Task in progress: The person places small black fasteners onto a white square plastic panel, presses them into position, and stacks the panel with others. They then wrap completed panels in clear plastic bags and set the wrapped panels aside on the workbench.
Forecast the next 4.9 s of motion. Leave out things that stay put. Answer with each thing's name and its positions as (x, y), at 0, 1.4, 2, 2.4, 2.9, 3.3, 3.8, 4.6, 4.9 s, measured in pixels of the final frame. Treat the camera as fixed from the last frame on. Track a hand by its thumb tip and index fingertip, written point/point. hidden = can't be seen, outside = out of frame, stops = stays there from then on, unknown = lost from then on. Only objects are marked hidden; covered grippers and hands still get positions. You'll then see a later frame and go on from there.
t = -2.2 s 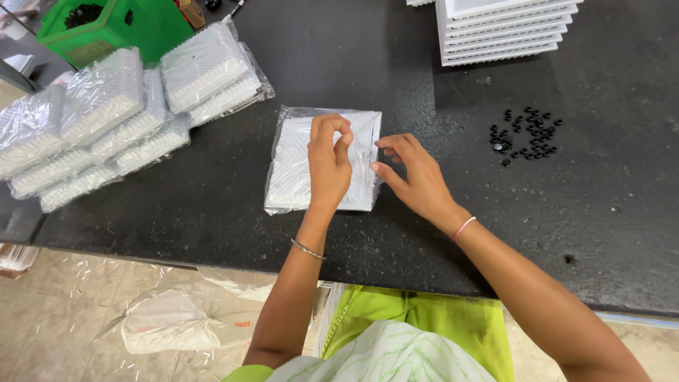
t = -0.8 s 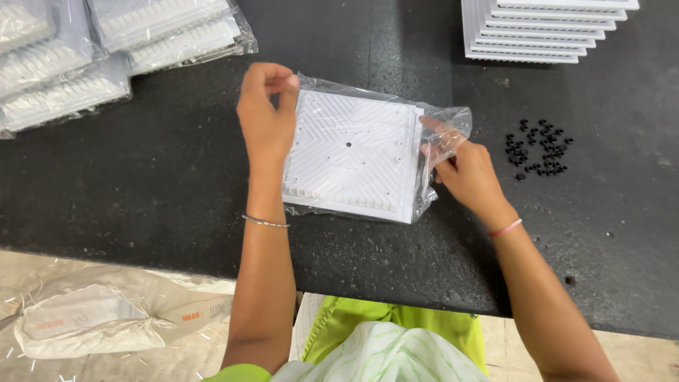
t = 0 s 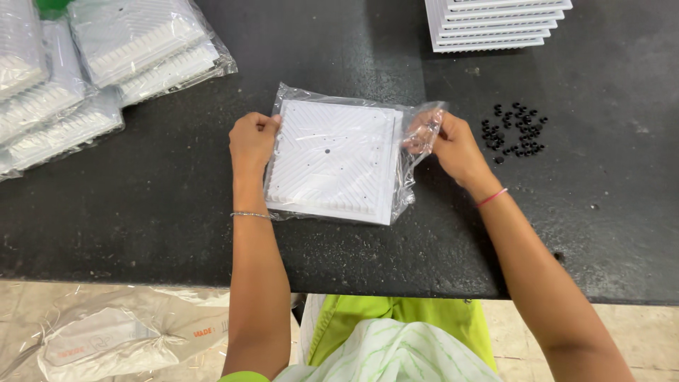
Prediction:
white square ribbed panel: (330, 156) (328, 151) (329, 150) (327, 151) (332, 152) (337, 150) (379, 129) (395, 119) (408, 114)
clear plastic bag: (345, 155) (341, 151) (342, 151) (348, 155) (348, 153) (337, 147) (272, 143) (163, 210) (77, 328)
left hand: (277, 117)/(271, 125) (264, 122)/(259, 130) (265, 119)/(259, 128) (264, 120)/(261, 128) (280, 118)/(273, 130) (261, 110)/(258, 119) (176, 90)/(183, 94) (125, 218)/(108, 205) (83, 328)/(53, 341)
right hand: (419, 130)/(413, 125) (416, 176)/(397, 159) (434, 135)/(427, 129) (420, 223)/(409, 216) (398, 158)/(392, 160) (402, 155)/(397, 152) (439, 131)/(434, 131) (447, 137)/(443, 138) (461, 147)/(459, 149)

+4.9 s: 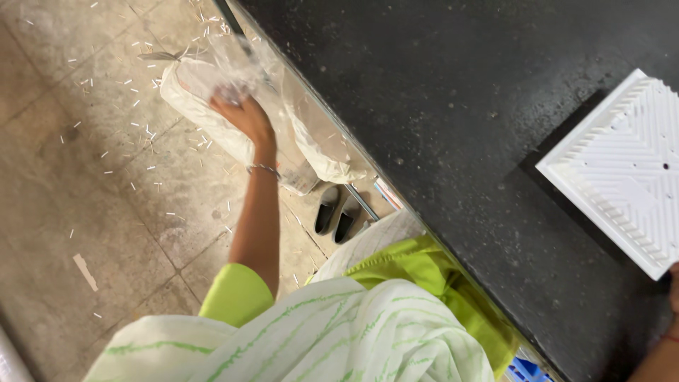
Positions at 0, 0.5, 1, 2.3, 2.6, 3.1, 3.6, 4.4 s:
white square ribbed panel: (643, 172) (640, 174) (655, 170) (630, 164) (637, 172) (637, 173) (635, 173) (647, 171)
left hand: (239, 81)/(215, 69) (346, 145)/(348, 124) (367, 99)/(371, 67) (611, 101)/(617, 91) (612, 111)/(627, 87) (606, 109)/(617, 90) (599, 109)/(609, 89) (607, 107)/(614, 81)
right hand: (659, 251)/(651, 249) outside outside outside outside outside outside outside

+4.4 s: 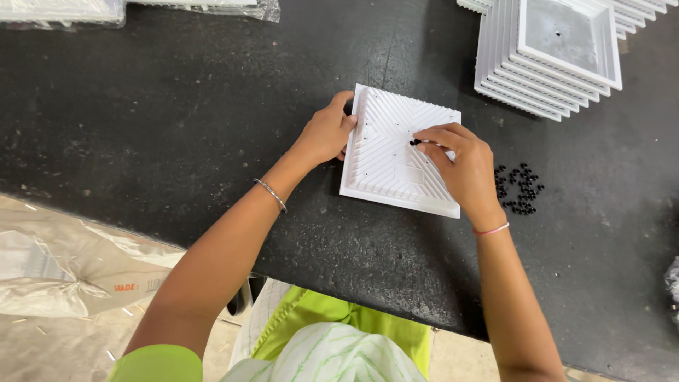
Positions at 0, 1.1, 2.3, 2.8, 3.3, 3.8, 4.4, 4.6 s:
white square ribbed panel: (405, 149) (405, 146) (425, 151) (438, 155) (479, 96) (392, 107) (386, 101) (382, 102)
small black fastener: (414, 142) (412, 141) (429, 146) (443, 149) (447, 122) (386, 112) (383, 107) (382, 109)
left hand: (355, 117)/(350, 95) (352, 120)/(340, 81) (338, 124)/(367, 124) (398, 145)/(383, 107) (384, 103)/(367, 35) (292, 48)/(349, 55) (282, 42)/(346, 42) (280, 44)/(341, 43)
right hand: (421, 146)/(419, 137) (431, 154)/(414, 143) (489, 148)/(481, 141) (495, 158)/(481, 160) (516, 155)/(530, 134) (414, 187)/(393, 168) (484, 145)/(459, 131) (469, 148)/(446, 138)

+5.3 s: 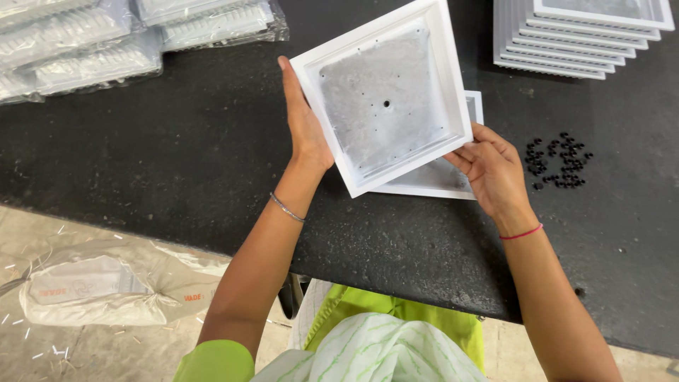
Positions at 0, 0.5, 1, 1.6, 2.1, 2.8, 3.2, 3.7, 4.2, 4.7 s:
white square ribbed panel: (383, 98) (382, 99) (386, 96) (386, 97) (394, 86) outside outside outside outside outside
small black fastener: (386, 104) (383, 106) (387, 103) (381, 103) (387, 92) outside outside outside outside hidden
left hand: (279, 67)/(332, 50) (278, 65)/(331, 52) (275, 64)/(339, 51) (272, 67)/(333, 58) (277, 81)/(329, 65) (303, 54)/(362, 38) (278, 47)/(332, 28) (279, 48)/(335, 32) (291, 50)/(344, 38) (328, 71)/(341, 69)
right hand: (471, 143)/(454, 123) (465, 145)/(453, 123) (469, 143)/(456, 120) (472, 138)/(458, 118) (399, 182)/(394, 152) outside/(642, 15) outside outside outside (583, 52)/(583, 43)

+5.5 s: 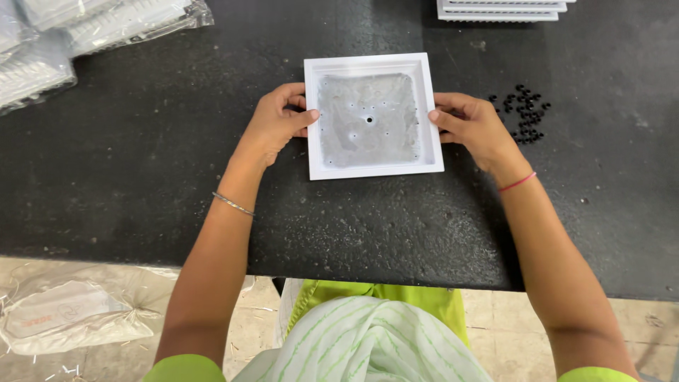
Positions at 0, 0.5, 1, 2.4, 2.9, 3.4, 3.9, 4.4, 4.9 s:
white square ribbed panel: (371, 117) (375, 95) (377, 92) (353, 134) (351, 133) (341, 130) (294, 81) (340, 102) (352, 112)
small black fastener: hidden hidden hidden (506, 95) (493, 92) (362, 103) (488, 42) (433, 63) (426, 75)
left hand: (317, 112)/(314, 89) (314, 118)/(314, 53) (312, 111)/(310, 51) (289, 77)/(303, 86) (289, 76)/(302, 86) (279, 70)/(293, 73) (237, 80)/(253, 60) (232, 110)/(262, 82) (247, 80)/(255, 67)
right hand: (435, 114)/(427, 101) (443, 131)/(434, 80) (443, 122)/(437, 75) (512, 98)/(512, 84) (495, 95)/(498, 80) (371, 111)/(364, 95) (489, 50)/(493, 36) (439, 70)/(432, 64) (431, 80)/(425, 75)

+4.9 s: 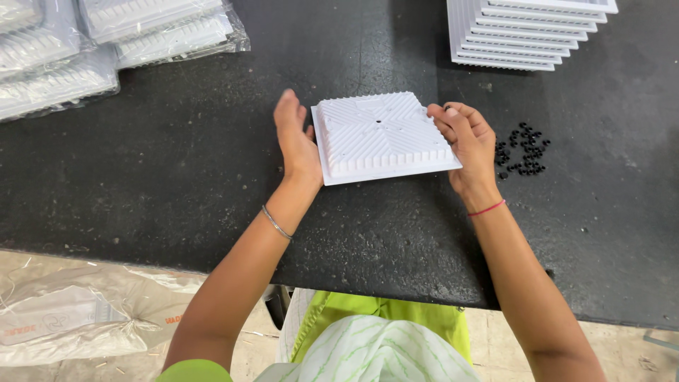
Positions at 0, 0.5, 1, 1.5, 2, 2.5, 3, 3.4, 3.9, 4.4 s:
white square ribbed panel: (382, 134) (381, 139) (387, 143) (387, 144) (386, 144) (386, 144) (386, 144) (386, 145) (398, 137) (390, 92)
small black fastener: (447, 107) (434, 115) (396, 137) (394, 137) (394, 138) (394, 138) (394, 139) (392, 140) (403, 137) (380, 117)
left hand: (286, 99)/(290, 90) (340, 110)/(337, 97) (350, 119)/(345, 103) (349, 119)/(343, 104) (349, 120)/(342, 105) (350, 119)/(344, 105) (348, 119)/(344, 106) (351, 123)/(342, 106) (365, 131)/(349, 87) (336, 107)/(304, 32)
right hand: (451, 111)/(446, 107) (435, 121)/(439, 111) (400, 144)/(395, 131) (399, 144)/(393, 131) (401, 143)/(394, 132) (401, 144)/(397, 126) (410, 147)/(396, 137) (423, 153)/(396, 145) (466, 133)/(457, 115) (453, 133)/(451, 111)

